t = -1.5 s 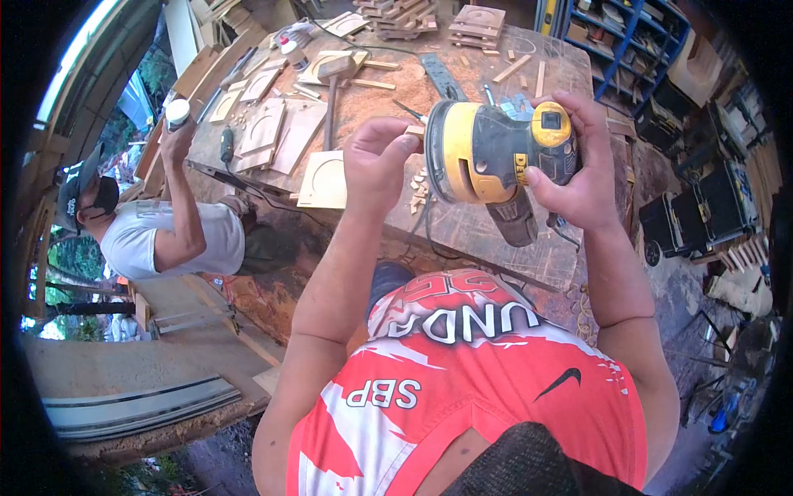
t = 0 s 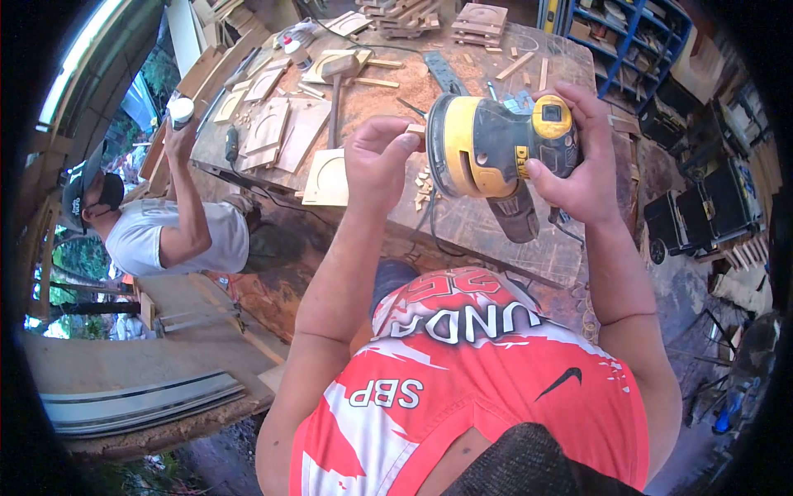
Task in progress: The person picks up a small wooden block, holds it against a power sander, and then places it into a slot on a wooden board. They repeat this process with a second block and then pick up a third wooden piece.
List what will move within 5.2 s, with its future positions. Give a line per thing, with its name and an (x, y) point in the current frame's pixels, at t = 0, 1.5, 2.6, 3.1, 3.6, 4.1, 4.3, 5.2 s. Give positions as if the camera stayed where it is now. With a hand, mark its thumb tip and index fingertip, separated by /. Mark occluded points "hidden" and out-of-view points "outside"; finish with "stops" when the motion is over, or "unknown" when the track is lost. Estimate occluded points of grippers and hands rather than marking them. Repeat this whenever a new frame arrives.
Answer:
yellow and black orbital sander: (502, 149) (528, 214) (548, 217) (539, 219) (546, 219) (541, 218) stops
small wooden block: (416, 129) hidden hidden hidden (359, 192) (359, 192) (361, 194) (367, 221)
left hand: (410, 133)/(405, 122) (364, 185)/(375, 170) (364, 191)/(392, 162) (361, 191)/(393, 158) (345, 193)/(341, 171) (345, 210)/(337, 194) (341, 208)/(334, 196) (372, 229)/(382, 200)
right hand: (533, 158)/(559, 85) (510, 201)/(502, 150) (507, 202)/(507, 157) (499, 204)/(494, 168) (505, 204)/(498, 172) (359, 191)/(366, 186) (361, 192)/(369, 186) (365, 220)/(364, 228)

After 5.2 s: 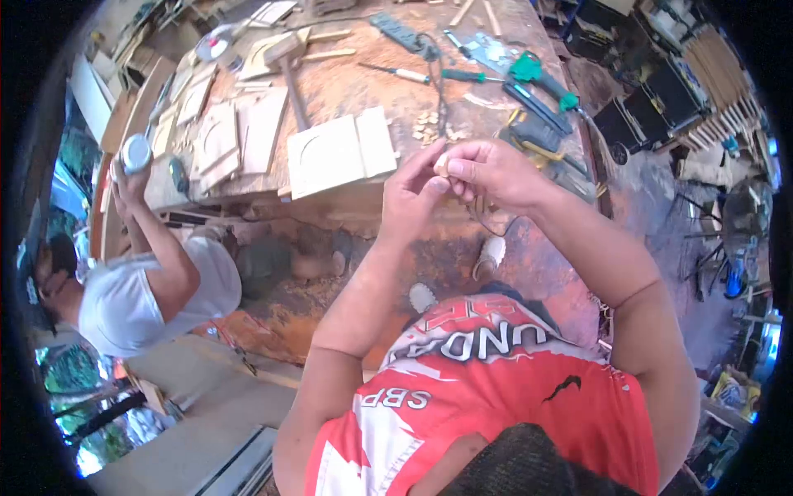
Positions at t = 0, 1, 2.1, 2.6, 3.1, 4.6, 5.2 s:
yellow and black orbital sander: (535, 139) (519, 157) (537, 101) stops
small wooden block: (442, 164) (432, 76) (465, 29) (467, 27) (466, 29) (456, 30) (467, 36)
left hand: (448, 171)/(441, 140) (431, 79)/(429, 71) (461, 33)/(458, 24) (462, 31)/(459, 23) (462, 32)/(459, 25) (452, 32)/(450, 28) (463, 41)/(460, 33)
right hand: (448, 159)/(441, 172) (511, 142)/(508, 107) (568, 83)/(586, 29) (570, 80)/(591, 28) stops

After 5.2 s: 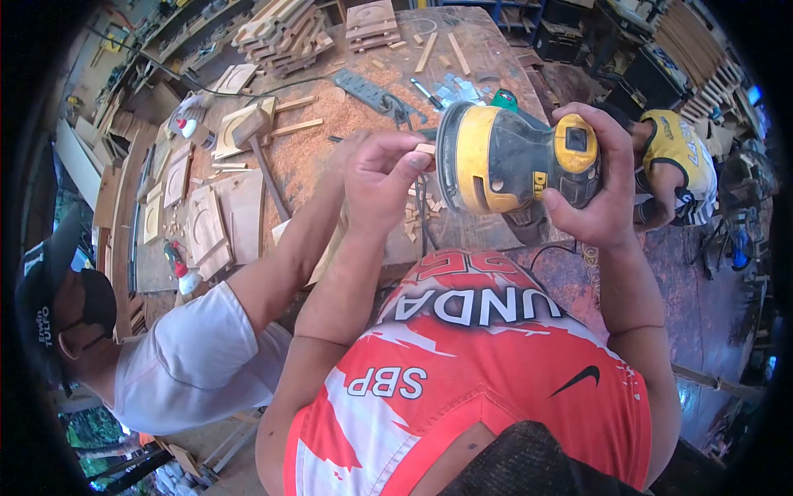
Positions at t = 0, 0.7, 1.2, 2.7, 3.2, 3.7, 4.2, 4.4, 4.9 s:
yellow and black orbital sander: (515, 159) (518, 163) (517, 162) (514, 165) (514, 164) (504, 172) (495, 175) (496, 171) (496, 165)
small wooden block: (425, 149) (426, 149) (423, 150) (412, 151) (389, 145) (412, 150) (416, 152) stops
left hand: (422, 155)/(417, 143) (424, 155)/(417, 144) (420, 154)/(415, 143) (410, 156)/(407, 146) (397, 148)/(395, 138) (408, 155)/(408, 142) (409, 153)/(412, 141) (412, 156)/(416, 143) (415, 157)/(416, 145)
right hand: (550, 189)/(580, 108) (552, 190)/(582, 109) (550, 192)/(583, 107) (549, 191)/(578, 107) (545, 187)/(565, 132) (536, 193)/(551, 135) (531, 198)/(547, 133) (531, 195)/(546, 129) (530, 192)/(545, 125)

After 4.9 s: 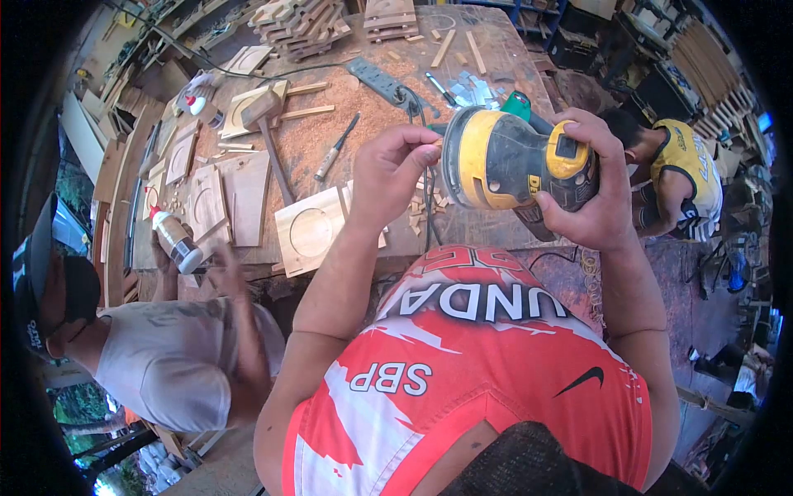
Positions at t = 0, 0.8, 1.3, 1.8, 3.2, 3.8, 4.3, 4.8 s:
yellow and black orbital sander: (517, 160) (520, 157) (521, 157) (530, 161) (506, 204) (507, 210) (514, 204) (522, 200)
small wooden block: (437, 143) (437, 144) (437, 145) (414, 130) hidden hidden hidden hidden
left hand: (432, 146)/(435, 135) (430, 146)/(434, 134) (433, 147)/(433, 138) (409, 131)/(412, 127) (345, 229)/(346, 221) (351, 216)/(348, 208) (352, 228)/(351, 227) (352, 236)/(350, 231)
right hand: (546, 190)/(569, 125) (548, 189)/(575, 121) (549, 186)/(574, 116) (556, 182)/(572, 133) (515, 196)/(507, 159) (515, 203)/(501, 169) (532, 200)/(531, 167) (545, 200)/(554, 164)

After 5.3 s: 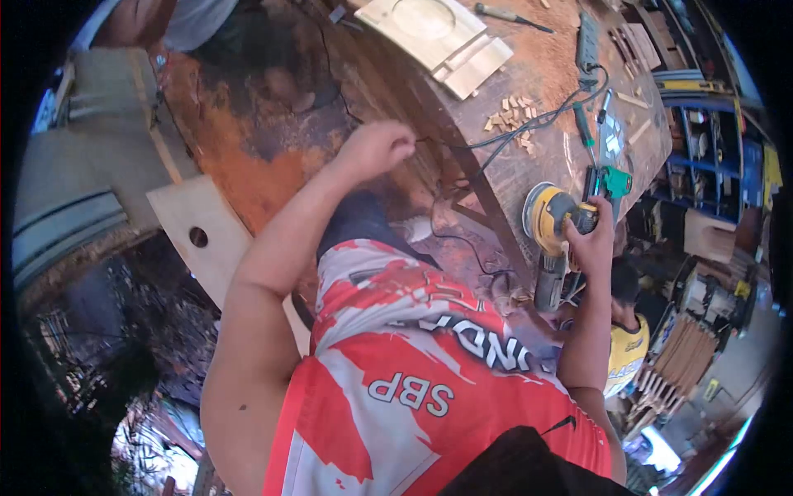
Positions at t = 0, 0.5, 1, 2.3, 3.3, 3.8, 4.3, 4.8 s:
yellow and black orbital sander: (556, 219) (548, 222) (549, 221) (587, 222) (702, 261) (702, 253) (703, 250) (707, 249)
small wooden block: hidden hidden hidden (579, 78) (694, 162) stops
left hand: (409, 146)/(408, 140) (340, 258)/(339, 257) (337, 198)/(339, 194) (582, 72)/(584, 71) (700, 160)/(693, 153) (700, 157)/(702, 151) stops
right hand: (572, 221)/(592, 199) (561, 219)/(576, 194) (559, 216)/(580, 197) (597, 227)/(617, 215) (676, 281)/(722, 305) (676, 276)/(723, 298) stops

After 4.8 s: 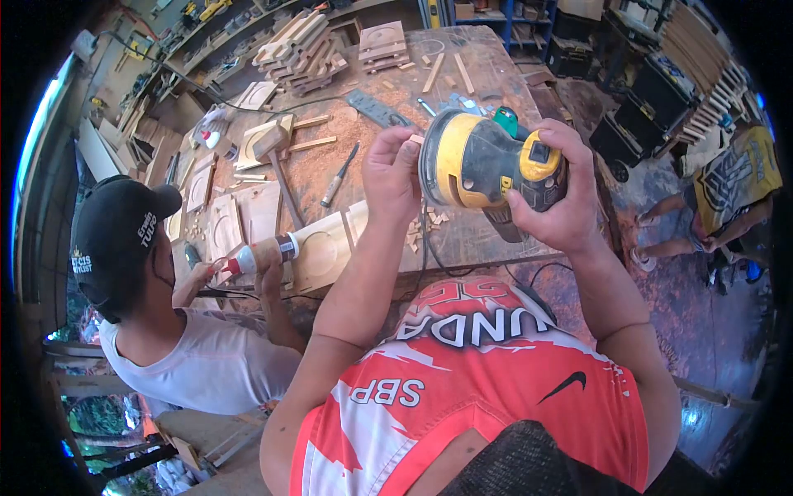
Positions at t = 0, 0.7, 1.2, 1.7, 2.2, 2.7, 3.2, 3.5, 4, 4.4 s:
yellow and black orbital sander: (487, 161) (483, 160) (483, 161) (486, 165) (482, 163) (486, 167) (485, 203) (488, 214) stops
small wooden block: (416, 139) (410, 138) (410, 142) (405, 143) (408, 141) (393, 138) (360, 180) (353, 243) hidden hidden
left hand: (413, 139)/(409, 129) (407, 139)/(403, 129) (406, 143)/(402, 132) (399, 145)/(396, 134) (405, 143)/(400, 133) (391, 141)/(390, 132) (351, 181)/(352, 175) (349, 247)/(350, 235) (355, 254)/(371, 219) (349, 252)/(360, 206)
right hand: (516, 188)/(545, 130) (510, 186)/(538, 123) (510, 187)/(536, 125) (509, 187)/(535, 127) (507, 186)/(533, 125) (508, 186)/(527, 137) (498, 194)/(496, 155) (495, 206)/(484, 170) (491, 209)/(476, 176) (490, 207)/(473, 176)

